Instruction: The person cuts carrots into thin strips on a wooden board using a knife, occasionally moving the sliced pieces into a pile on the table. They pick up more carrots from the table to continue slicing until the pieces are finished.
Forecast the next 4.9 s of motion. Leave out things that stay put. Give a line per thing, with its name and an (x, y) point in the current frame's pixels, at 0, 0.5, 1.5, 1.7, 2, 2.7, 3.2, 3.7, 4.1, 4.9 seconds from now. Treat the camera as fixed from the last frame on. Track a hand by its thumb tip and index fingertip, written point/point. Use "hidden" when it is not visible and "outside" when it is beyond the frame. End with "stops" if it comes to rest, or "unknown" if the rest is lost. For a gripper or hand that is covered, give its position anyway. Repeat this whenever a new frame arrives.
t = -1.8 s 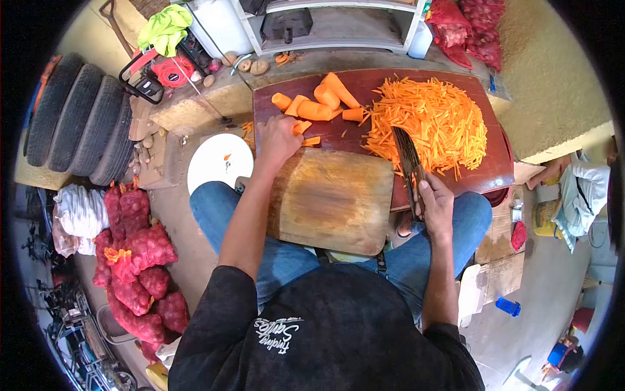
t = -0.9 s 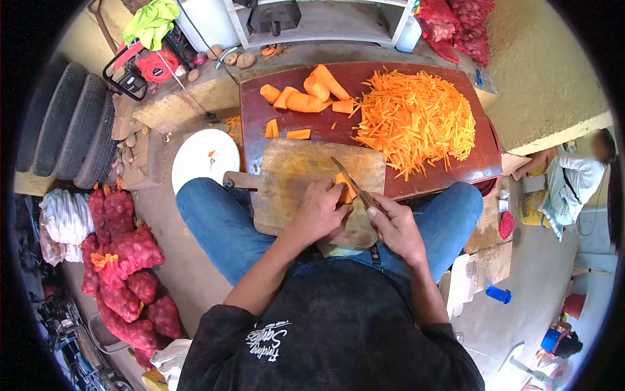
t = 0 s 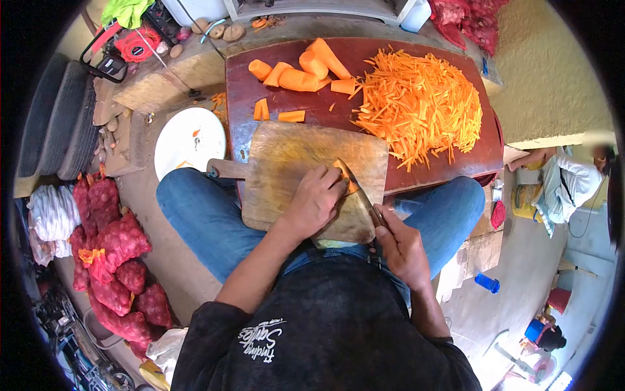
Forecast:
kitchen knife with patterned blade: (361, 194) (361, 193) (357, 195) (350, 177) (348, 181) (345, 181) (341, 179) (342, 183) stops
left hand: (337, 204)/(346, 183) (337, 200)/(343, 185) (336, 202)/(343, 182) (336, 197)/(343, 182) (335, 198)/(342, 185) (331, 199)/(339, 185) (334, 197)/(334, 186) (329, 200)/(329, 190) stops
right hand: (377, 231)/(378, 208) (372, 219)/(370, 203) (368, 222)/(364, 206) (363, 205)/(360, 190) (361, 210)/(357, 195) (357, 209)/(354, 192) (353, 204)/(351, 190) (355, 209)/(353, 194) (355, 212)/(354, 197) (352, 207)/(350, 196)

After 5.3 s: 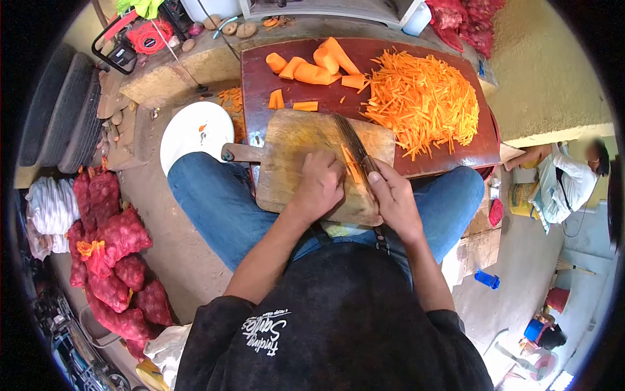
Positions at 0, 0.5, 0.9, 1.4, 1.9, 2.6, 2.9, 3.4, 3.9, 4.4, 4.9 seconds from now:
kitchen knife with patterned blade: (359, 153) (364, 155) (380, 163) (406, 128) (410, 150) (388, 154) (383, 153) (380, 150) (382, 150) (383, 149) (371, 171)
pair of flat carrot slices: (276, 100) (276, 100) (276, 100) (276, 100) (276, 100) (276, 100) (276, 100) (278, 94) (276, 96) (330, 133) (345, 148)
left hand: (342, 177)/(342, 169) (341, 164)/(341, 159) (319, 140)/(316, 136) (351, 154)/(350, 140) (406, 107)/(408, 84) (320, 118)/(320, 102) (272, 101)/(272, 88) (284, 99)/(273, 88) (278, 100)/(271, 95) (333, 132)/(333, 123) (337, 166)/(346, 151)
right hand: (369, 175)/(364, 165) (376, 177)/(367, 169) (393, 183)/(387, 174) (408, 159)/(415, 137) (405, 179)/(413, 157) (392, 183)/(396, 162) (387, 184)/(392, 165) (385, 183)/(390, 166) (385, 182)/(391, 168) (391, 180)/(396, 165) (380, 203)/(381, 177)

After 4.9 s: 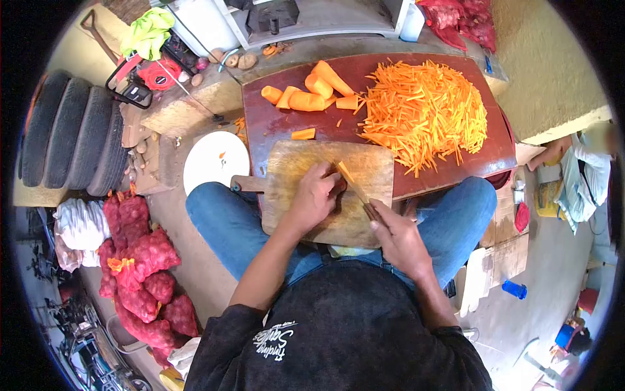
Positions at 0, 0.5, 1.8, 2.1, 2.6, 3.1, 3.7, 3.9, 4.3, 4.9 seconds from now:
kitchen knife with patterned blade: (362, 195) (361, 197) (341, 177) (340, 176) (339, 176) (343, 189) (335, 175) (337, 180) (336, 175) (350, 177)
left hand: (335, 191)/(342, 176) (337, 194)/(345, 176) (334, 191)/(337, 180) (335, 194)/(337, 182) (332, 194)/(334, 183) (332, 198)/(331, 188) (332, 197)/(332, 184) (332, 198)/(331, 184) (333, 200)/(332, 183) (306, 164)/(308, 154)
right hand: (373, 226)/(374, 200) (371, 230)/(373, 204) (349, 201)/(351, 178) (347, 201)/(348, 181) (347, 202)/(347, 181) (351, 214)/(353, 193) (345, 197)/(343, 179) (345, 202)/(344, 185) (346, 201)/(345, 184) (358, 203)/(359, 183)

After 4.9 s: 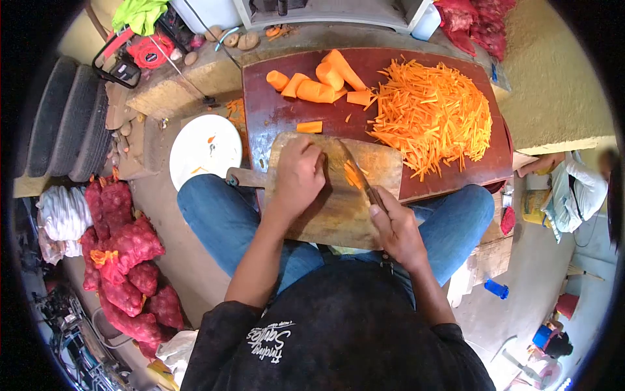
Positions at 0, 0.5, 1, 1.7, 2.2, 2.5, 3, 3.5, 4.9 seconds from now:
kitchen knife with patterned blade: (363, 180) (399, 162) (382, 186) (378, 179) (388, 203) (381, 198) (382, 195) (373, 177) (374, 185)
pair of flat carrot slices: (353, 176) (391, 148) hidden hidden hidden hidden hidden hidden hidden
long flat carrot slice: (310, 127) (316, 126) (336, 147) (369, 186) (374, 179) (372, 178) (370, 177) (365, 168) (369, 165)
left hand: (314, 161)/(318, 151) (315, 127)/(313, 118) (323, 136)/(322, 130) (369, 193)/(369, 182) (366, 202)/(372, 186) (366, 202)/(372, 186) (362, 198)/(368, 178) (365, 197)/(368, 180) (359, 196)/(361, 183)
right hand: (371, 209)/(372, 187) (402, 184)/(402, 167) (388, 211)/(389, 192) (387, 202)/(378, 186) (392, 231)/(394, 210) (385, 226)/(387, 205) (388, 220)/(389, 199) (380, 203)/(380, 182) (383, 206)/(381, 189)

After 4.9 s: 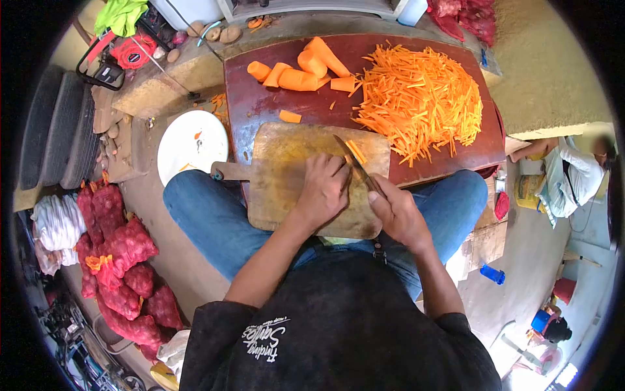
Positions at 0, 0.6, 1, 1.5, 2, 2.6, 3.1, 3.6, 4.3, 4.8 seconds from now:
kitchen knife with patterned blade: (360, 172) (355, 168) (357, 176) (362, 182) (400, 141) (391, 186) (380, 171) (377, 189) (361, 169) (364, 176)
long flat carrot slice: (355, 152) (355, 153) (355, 153) (355, 155) (387, 129) hidden hidden hidden hidden hidden
short flat carrot slice: (290, 116) (290, 116) (290, 116) (290, 116) hidden hidden (353, 161) (355, 158) (355, 158) (351, 162)
left hand: (346, 184)/(347, 171) (346, 183)/(348, 172) (343, 180)/(343, 175) (337, 175)/(337, 169) (299, 114)/(288, 102) (313, 112)/(312, 97) (349, 169)/(344, 156) (349, 184)/(353, 166) (348, 177)/(353, 163) (345, 178)/(347, 169)
right hand: (370, 194)/(368, 177) (366, 191)/(363, 175) (366, 200)/(365, 186) (370, 210)/(371, 191) (404, 161)/(406, 144) (393, 209)/(395, 189) (384, 193)/(382, 177) (385, 213)/(382, 194) (372, 192)/(371, 176) (370, 196)/(369, 179)

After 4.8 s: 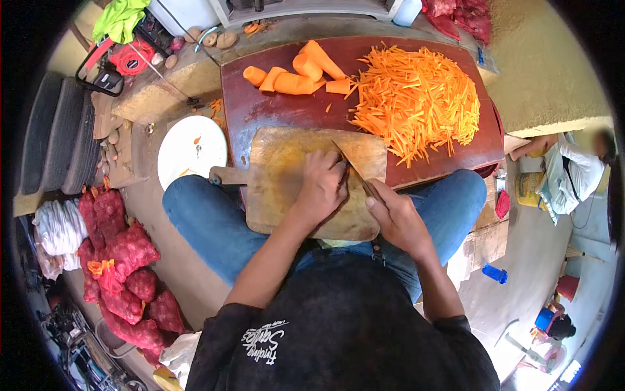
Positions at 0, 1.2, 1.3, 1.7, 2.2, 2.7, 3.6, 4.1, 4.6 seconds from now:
kitchen knife with patterned blade: (359, 178) (364, 183) (366, 194) (398, 138) (413, 148) (404, 142) (396, 134) (398, 136) (390, 157)
short flat carrot slice: (348, 164) (347, 161) (347, 160) (375, 123) hidden hidden hidden hidden hidden
small peeled carrot chunk: (338, 86) (338, 86) (338, 86) (338, 86) (338, 86) (342, 86) (348, 85) (349, 90) (317, 160)
left hand: (341, 180)/(343, 171) (328, 155)/(328, 158) (319, 151)/(320, 149) (337, 162)/(335, 156) (398, 129)/(403, 104) (380, 100)/(377, 84) (335, 92)/(344, 76) (337, 99)/(346, 82) (318, 170)/(319, 151)
right hand: (366, 197)/(365, 181) (377, 212)/(376, 195) (374, 218)/(372, 201) (406, 166)/(408, 144) (402, 176)/(407, 150) (402, 173)/(408, 149) (403, 167)/(410, 144) (407, 167)/(411, 150) (395, 184)/(400, 157)

